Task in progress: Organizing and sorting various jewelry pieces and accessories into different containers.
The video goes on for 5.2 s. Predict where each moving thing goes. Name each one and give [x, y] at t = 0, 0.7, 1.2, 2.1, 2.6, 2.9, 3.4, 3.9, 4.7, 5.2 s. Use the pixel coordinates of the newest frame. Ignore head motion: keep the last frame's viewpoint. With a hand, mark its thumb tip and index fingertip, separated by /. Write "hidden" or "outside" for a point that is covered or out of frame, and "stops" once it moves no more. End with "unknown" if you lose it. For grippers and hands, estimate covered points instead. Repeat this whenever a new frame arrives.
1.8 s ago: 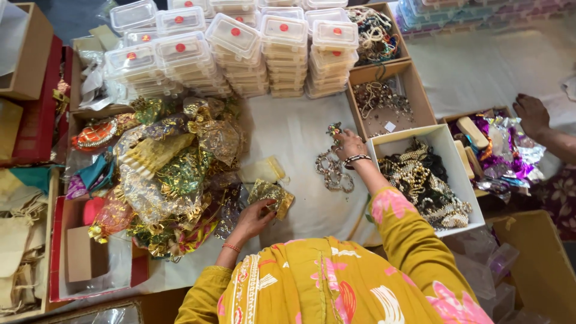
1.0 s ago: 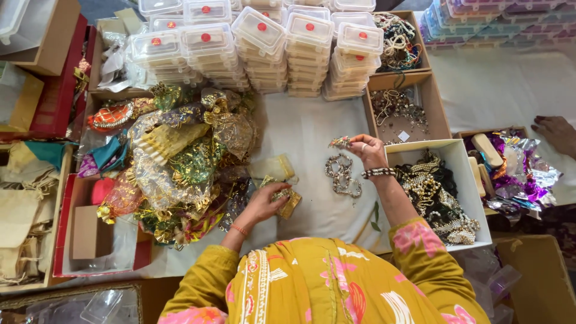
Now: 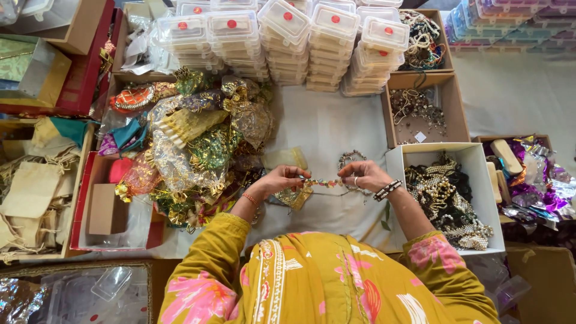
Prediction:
multicolored bead necklace with chain: [324, 183] [325, 179] [322, 178] [322, 185] [318, 187] [325, 182] [329, 184] [330, 183] [344, 174] [355, 177]
small gold organza pouch: [292, 196] [292, 196] [292, 196] [292, 196] [292, 196] [292, 196] [283, 180] [298, 191] [304, 189] [304, 196]
left hand: [302, 181]/[309, 177] [293, 180]/[300, 170] [307, 191]/[311, 180] [304, 190]/[307, 184] [295, 193]/[299, 186] [288, 191]/[295, 182] [309, 192]/[311, 176] [296, 195]/[290, 166] [295, 193]/[291, 165] [293, 186]/[293, 167]
right hand: [345, 180]/[340, 174] [346, 183]/[343, 177] [330, 188]/[326, 181] [336, 178]/[331, 170] [330, 173]/[323, 162] [342, 149]/[338, 139] [333, 166]/[323, 151] [341, 147]/[339, 144] [330, 180]/[331, 165] [446, 186]/[459, 178]

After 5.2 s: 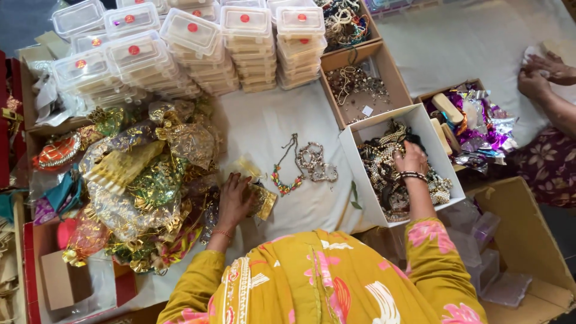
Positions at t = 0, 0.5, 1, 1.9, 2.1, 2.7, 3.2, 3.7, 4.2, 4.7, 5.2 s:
small gold organza pouch: [261, 201] [261, 201] [261, 201] [261, 201] [261, 201] [261, 201] [261, 201] [237, 204] [242, 206] [246, 204] [251, 214]
long gold and pearl bead necklace: [392, 144] [398, 149] [416, 141] [295, 164] [286, 171] [263, 195] [281, 188] [276, 144] [258, 139] stops
short pearl strand necklace: hidden hidden hidden hidden hidden hidden hidden hidden hidden [387, 141] [397, 126]
left hand: [254, 196]/[249, 178] [258, 195]/[257, 183] [277, 192]/[279, 177] [256, 180]/[264, 174] [252, 182]/[261, 179] [240, 178]/[263, 171] [288, 206]/[286, 195] [275, 209]/[273, 196] [271, 217]/[270, 201] [277, 222]/[275, 205] [270, 222]/[268, 202]
right hand: [397, 152]/[406, 141] [415, 141]/[414, 142] [436, 130]/[431, 129] [335, 152]/[329, 150] [317, 169]/[309, 162] [285, 173]/[282, 168] [289, 167]/[271, 178] [270, 139]/[273, 127] [311, 143]/[307, 138] [393, 144]/[387, 131] [410, 124]/[414, 124]

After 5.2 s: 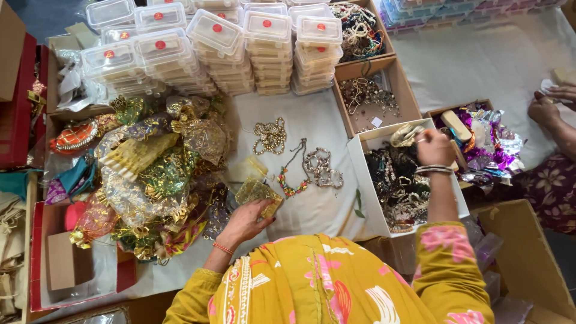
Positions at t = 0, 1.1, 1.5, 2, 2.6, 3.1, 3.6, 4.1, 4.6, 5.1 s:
short pearl strand necklace: [405, 136] [288, 203] [300, 165] [327, 125] stops
chunky white and brown bead necklace: hidden hidden hidden hidden [391, 170] [401, 164] [394, 154] [271, 198] [252, 200] [237, 201]
dark cord necklace with yellow tag: hidden hidden hidden hidden hidden hidden hidden [338, 179] [327, 181] [334, 180]
left hand: [273, 220]/[273, 201] [279, 175]/[288, 172] [262, 183]/[268, 180] [250, 189]/[255, 186] [262, 186]/[267, 182] [257, 188]/[262, 184] [276, 183]/[283, 180] [269, 173]/[297, 172] [247, 171]/[274, 168] [234, 177]/[255, 170]
right hand: [418, 135]/[423, 135] [296, 176]/[280, 188] [307, 146]/[298, 153] [359, 127]/[354, 125] [384, 169]/[392, 165] [415, 151]/[413, 149] [430, 142]/[425, 140] [280, 206]/[275, 199] [330, 182]/[317, 170] [363, 171]/[361, 166]

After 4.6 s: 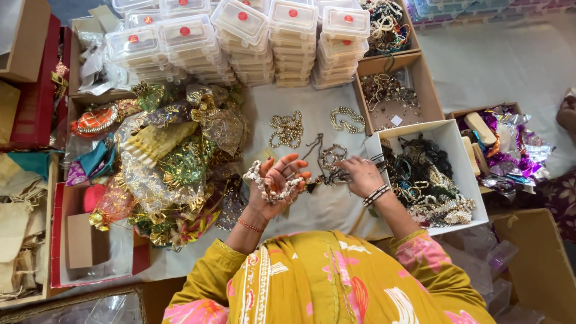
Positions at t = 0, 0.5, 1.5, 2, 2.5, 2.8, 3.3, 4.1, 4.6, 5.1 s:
chunky white and brown bead necklace: [273, 186] [257, 187] [294, 177] [309, 172] [282, 174] [295, 180] [306, 175] [298, 184] [314, 155] [315, 98]
dark cord necklace with yellow tag: [347, 174] [355, 173] [363, 170] stops
left hand: [270, 158]/[297, 156] [256, 162]/[277, 157] [294, 162]/[306, 157] [296, 171]/[297, 160] [269, 157]/[284, 155] [286, 162]/[293, 160] [286, 164]/[289, 154] [291, 168]/[293, 159] [275, 172]/[276, 161] [249, 182]/[251, 176]
right hand: [349, 176]/[337, 163] [384, 167]/[382, 161] [316, 166]/[290, 176] [318, 161]/[305, 160] [300, 174]/[301, 167] [315, 162]/[292, 169] [317, 157]/[305, 160] [307, 162]/[288, 171] [310, 145]/[309, 142] [335, 103]/[331, 107]

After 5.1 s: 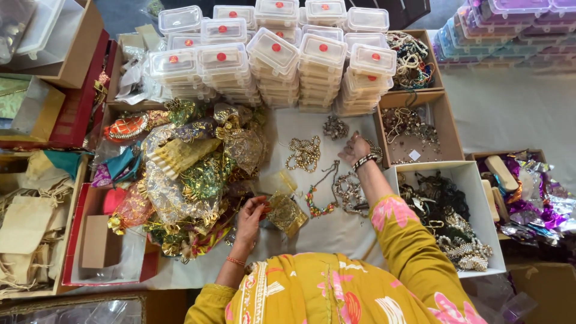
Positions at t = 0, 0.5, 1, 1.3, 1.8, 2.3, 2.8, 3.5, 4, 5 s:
dark cord necklace with yellow tag: [362, 207] [362, 207] [390, 207] [393, 208] [481, 200] [555, 211] [376, 228] [313, 215] stops
left hand: [262, 204]/[265, 198] [273, 201]/[278, 197] [287, 204]/[292, 200] [287, 207]/[292, 202] [287, 207]/[292, 202] [288, 205]/[293, 200] [318, 196]/[334, 199] [301, 191]/[320, 188] [289, 190]/[306, 178] [282, 193]/[286, 184]
right hand: [355, 135]/[350, 137] [412, 162]/[409, 157] [422, 206]/[425, 198] [406, 212]/[408, 205] [493, 194]/[490, 189] outside/[575, 202] [381, 217]/[380, 197] [335, 201]/[312, 210] [328, 209]/[318, 210] [322, 230]/[323, 211]

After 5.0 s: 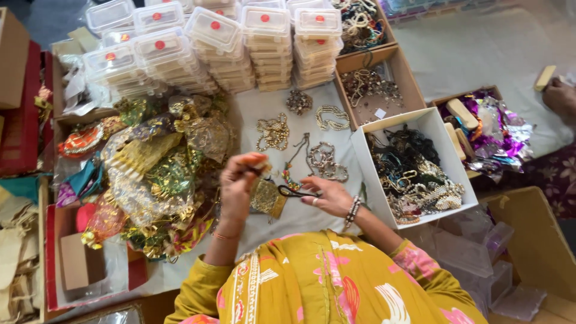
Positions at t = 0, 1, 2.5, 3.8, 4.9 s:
dark cord necklace with yellow tag: [288, 189] [314, 190] [279, 200] [342, 197] [342, 197]
left hand: [254, 171]/[254, 161] [267, 179]/[270, 173] [269, 174]/[291, 178] [284, 182]/[292, 176] [279, 182]/[286, 177]
right hand: [304, 200]/[302, 182] [427, 133]/[436, 127] [287, 205]/[283, 193] [355, 172]/[355, 170] [464, 127]/[458, 122]

